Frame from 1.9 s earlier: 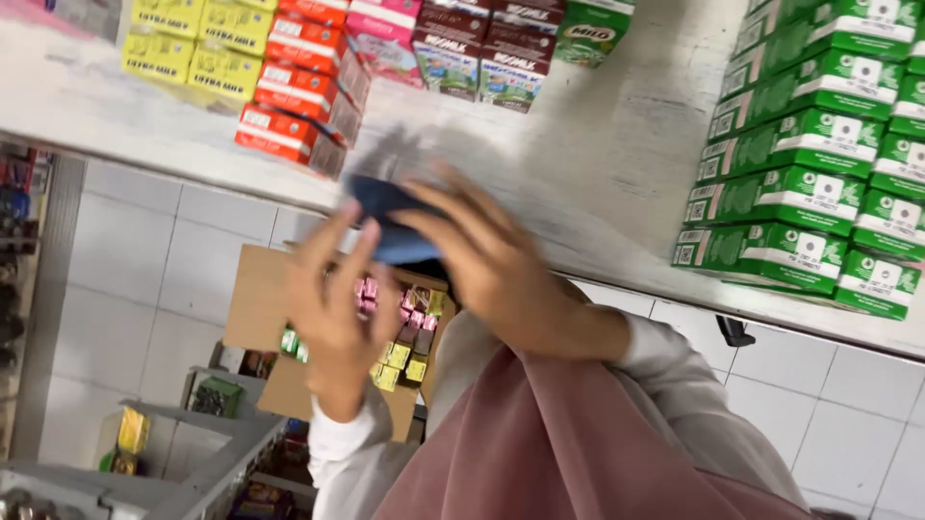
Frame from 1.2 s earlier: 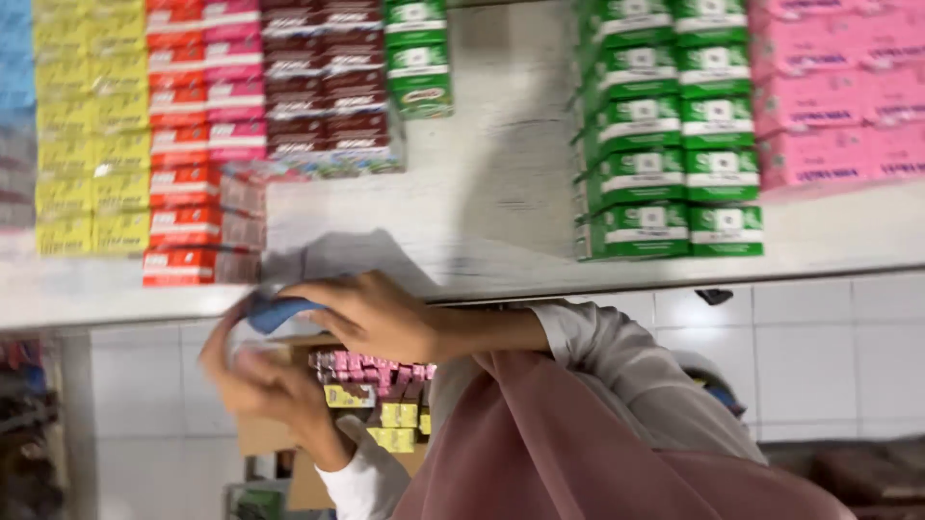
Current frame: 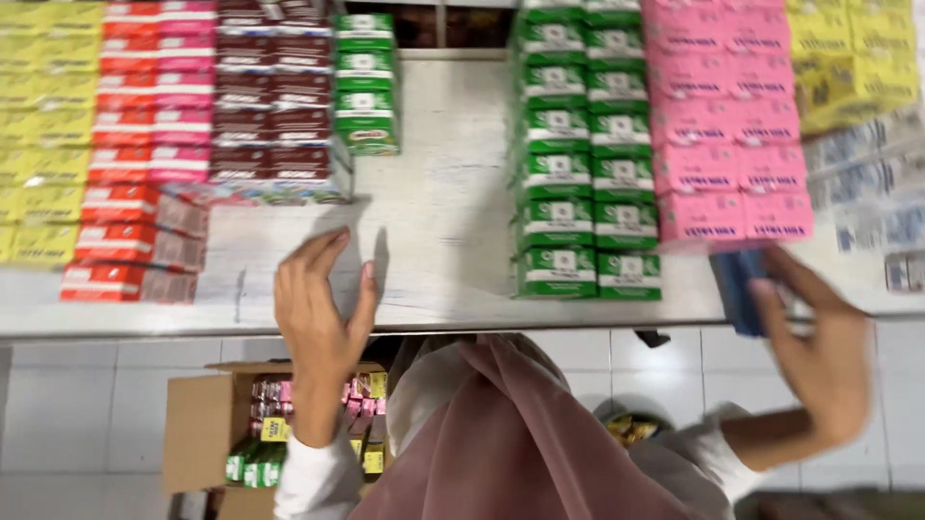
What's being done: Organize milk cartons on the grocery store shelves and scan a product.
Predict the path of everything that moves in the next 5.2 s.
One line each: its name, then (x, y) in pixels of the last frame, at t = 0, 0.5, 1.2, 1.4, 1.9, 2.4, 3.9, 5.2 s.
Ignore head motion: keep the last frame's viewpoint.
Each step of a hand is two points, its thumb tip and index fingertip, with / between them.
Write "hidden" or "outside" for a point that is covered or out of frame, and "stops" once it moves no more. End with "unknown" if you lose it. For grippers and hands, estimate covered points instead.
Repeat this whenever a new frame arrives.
blue cloth: (741, 286) (685, 291) (685, 291) (685, 291) (685, 291) (685, 291) (772, 302) (594, 386)
row of small green Milo cartons: (366, 61) (366, 61) (305, 41) (305, 40) (357, 114) (414, 237) (873, 317) (866, 250)
small green Milo carton: (367, 120) (367, 120) (338, 101) (337, 102) (386, 179) (438, 312) (799, 315) (809, 247)
left hand: (363, 261)/(335, 235) (360, 186)/(336, 140) (333, 160)/(322, 113) (331, 163)/(320, 115) (356, 194)/(356, 140) (423, 347)/(370, 173) (699, 348)/(719, 334) (532, 373)/(522, 344)
right hand: (767, 284)/(784, 255) (488, 177)/(475, 64) (357, 151)/outside (361, 131)/outside (388, 208)/(341, 65) (433, 323)/(394, 160) (812, 326)/outside (565, 423)/(601, 274)

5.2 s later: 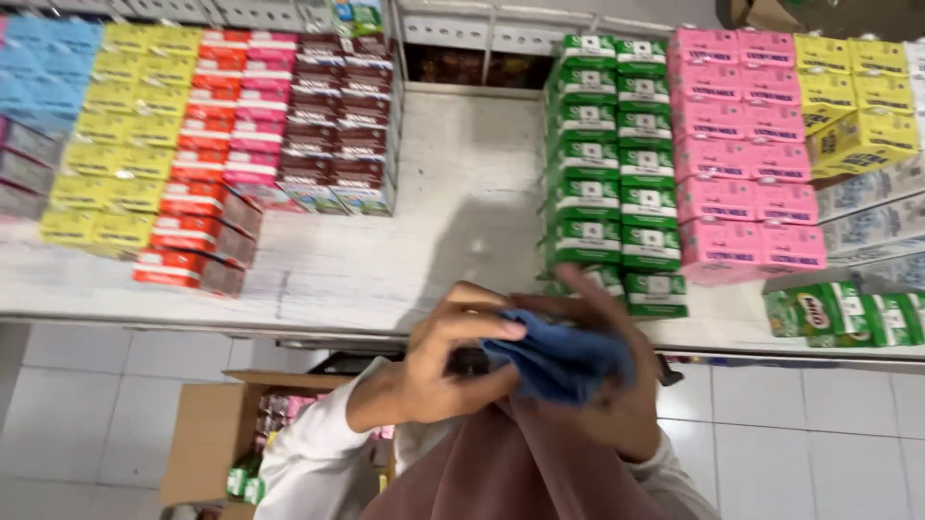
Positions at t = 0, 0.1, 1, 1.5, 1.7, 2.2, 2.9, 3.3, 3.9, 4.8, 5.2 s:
blue cloth: (567, 358) (485, 302) (491, 100) (461, 88) (443, 75) (402, 33) (409, 63) (430, 158) (449, 183) (473, 342) (300, 340)
left hand: (517, 359)/(505, 317) (457, 302)/(434, 253) (363, 168)/(342, 107) (361, 162)/(347, 100) (361, 157)/(347, 95) (365, 155)/(348, 88) (371, 168)/(354, 103) (371, 170)/(353, 105) (380, 216)/(368, 153) (384, 222)/(367, 169) (352, 214)/(369, 175)
right hand: (541, 399)/(582, 271) (492, 321)/(503, 264) (487, 106)/(506, 78) (452, 97)/(468, 63) (431, 91)/(446, 49) (413, 73)/(425, 9) (424, 102)/(421, 52) (434, 191)/(421, 144) (473, 225)/(465, 177) (478, 379)/(470, 336) (323, 370)/(304, 327)

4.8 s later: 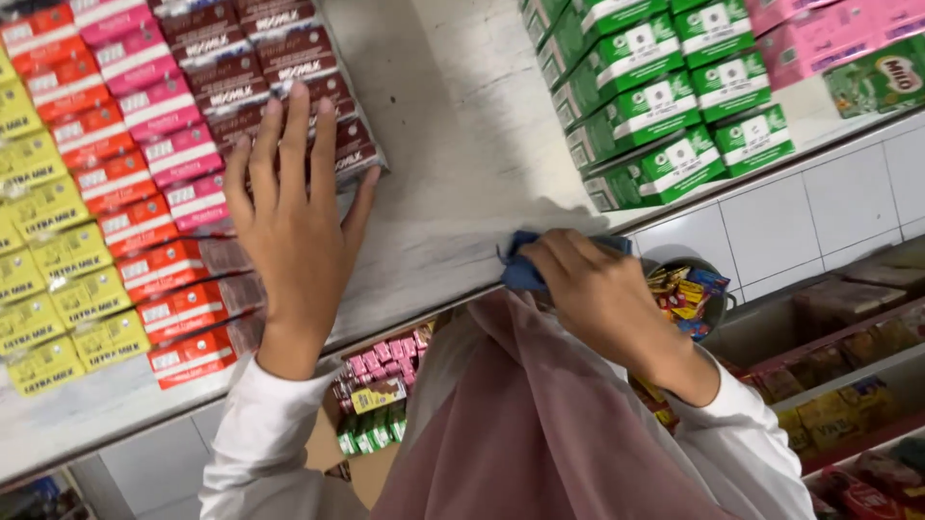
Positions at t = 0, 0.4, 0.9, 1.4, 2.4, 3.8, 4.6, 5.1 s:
blue cloth: (549, 260) (350, 339) (755, 222) (856, 195) (873, 215) (902, 185) stops
row of small green Milo cartons: outside outside outside outside outside outside outside (565, 43)
small green Milo carton: (877, 79) (877, 79) (877, 79) (877, 79) (877, 79) outside (598, 156) (551, 141)
green Milo carton: (662, 170) (662, 170) (662, 170) (754, 217) (790, 208) stops
left hand: (370, 166)/(318, 110) (332, 176)/(323, 116) (492, 267)/(482, 230) (732, 253)/(726, 221) (766, 265)/(742, 259) outside (753, 210)/(704, 196) (620, 178)/(572, 137)
right hand: (551, 285)/(525, 247) (389, 347)/(347, 318) (781, 226)/(760, 217) (844, 232)/(857, 194) (916, 226)/outside outside outside (653, 119)/(602, 12)

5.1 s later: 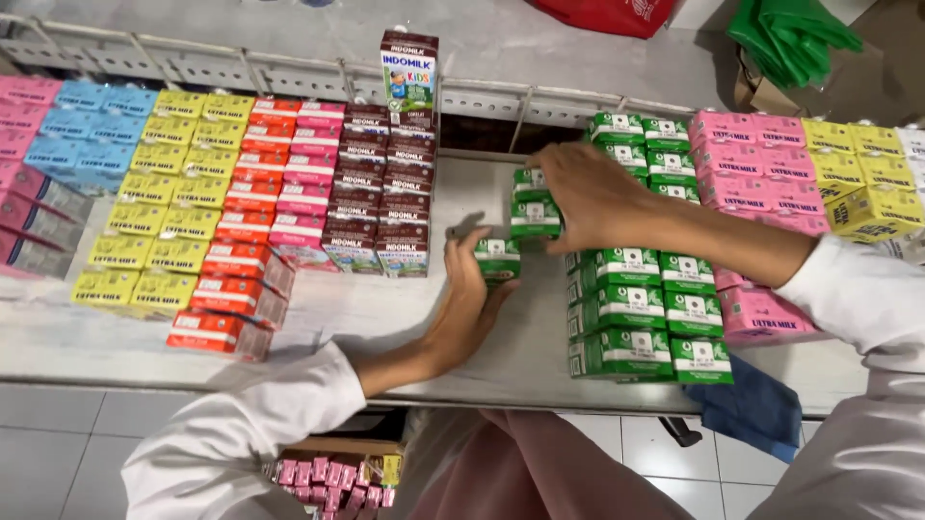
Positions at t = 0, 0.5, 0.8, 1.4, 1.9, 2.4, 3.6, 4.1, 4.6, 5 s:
blue cloth: (747, 407) (747, 407) (747, 407) (747, 407) (747, 407) (747, 407) (819, 482) outside outside (427, 466)
row of small green Milo cartons: (535, 202) (548, 209) (556, 181) (570, 173) (574, 166) (569, 172) hidden hidden hidden hidden
small green Milo carton: (497, 259) (526, 266) (558, 237) (568, 223) (563, 215) (549, 219) (614, 332) hidden hidden hidden
left hand: (515, 283)/(485, 228) (522, 293)/(498, 218) (555, 264)/(526, 188) (579, 250)/(547, 170) (582, 255)/(568, 162) (558, 254)/(543, 175) (684, 508)/(646, 453) (653, 483)/(641, 444) outside outside
right hand: (552, 253)/(534, 166) (568, 248)/(548, 170) (578, 213)/(564, 142) (603, 234)/(593, 187) (608, 220)/(610, 182) (757, 452)/(783, 385) outside/(800, 497) unknown

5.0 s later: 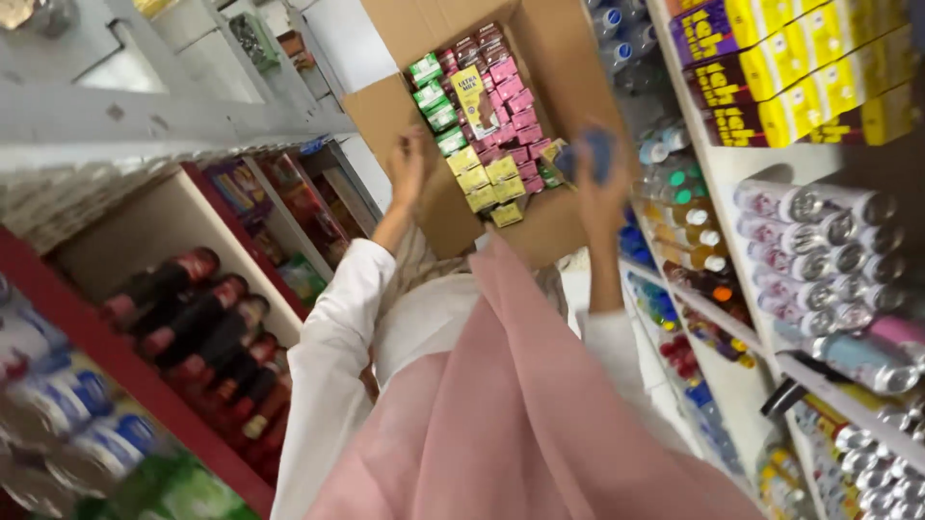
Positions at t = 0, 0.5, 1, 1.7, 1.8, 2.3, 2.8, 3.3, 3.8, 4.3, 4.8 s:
blue cloth: (590, 156) (464, 110) (550, 146) (675, 258) (609, 288) (617, 374) (693, 356) (677, 432) (636, 375) (750, 399) (692, 398)
green Milo carton: (451, 140) (458, 115) (506, 136) (592, 255) (578, 270) (626, 284) (640, 310) (622, 315) (660, 301) (649, 351) (693, 430)
left hand: (420, 132)/(426, 130) (452, 104)/(463, 116) (507, 159)/(507, 102) (571, 181)/(612, 200) (563, 193)/(606, 197) (591, 208)/(650, 221) (632, 248)/(654, 246) (616, 265)/(651, 247) (619, 255)/(658, 248) (635, 300)/(659, 293) (641, 411)/(700, 341)
right hand: (579, 146)/(596, 123) (451, 120)/(475, 97) (524, 154)/(547, 116) (653, 284)/(687, 252) (612, 326)/(624, 277) (616, 375)/(630, 361) (666, 382)/(695, 358) (684, 434)/(691, 411) (617, 393)/(635, 366) (723, 423)/(774, 395) (689, 411)/(703, 399)

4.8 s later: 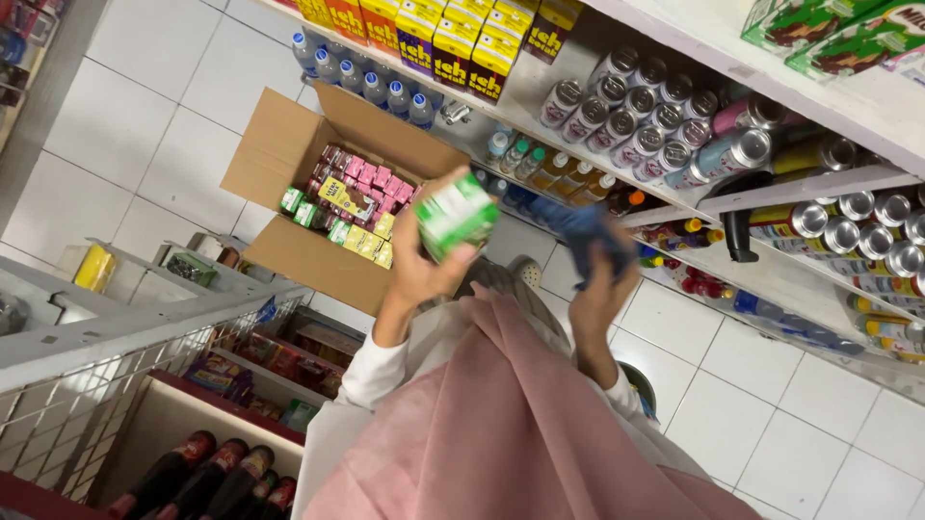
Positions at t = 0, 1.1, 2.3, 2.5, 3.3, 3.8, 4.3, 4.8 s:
blue cloth: (594, 243) (581, 248) (575, 254) (603, 248) (657, 276) (620, 261) (695, 281) (700, 255)
green Milo carton: (455, 218) (479, 208) (472, 212) (499, 205) (567, 230) (566, 222) (574, 234) (640, 273)
left hand: (460, 249)/(456, 171) (466, 185)/(492, 175) (456, 189)/(478, 186) (479, 191)/(494, 178) (559, 216)/(555, 197) (572, 221)/(547, 208) (569, 216)/(565, 197) (643, 250)/(648, 231)
right hand: (596, 253)/(600, 236) (581, 266)/(582, 229) (581, 264)/(575, 243) (619, 256)/(612, 240) (680, 292)/(674, 277) (600, 289)/(609, 261) (727, 291)/(710, 272) (736, 277)/(728, 266)

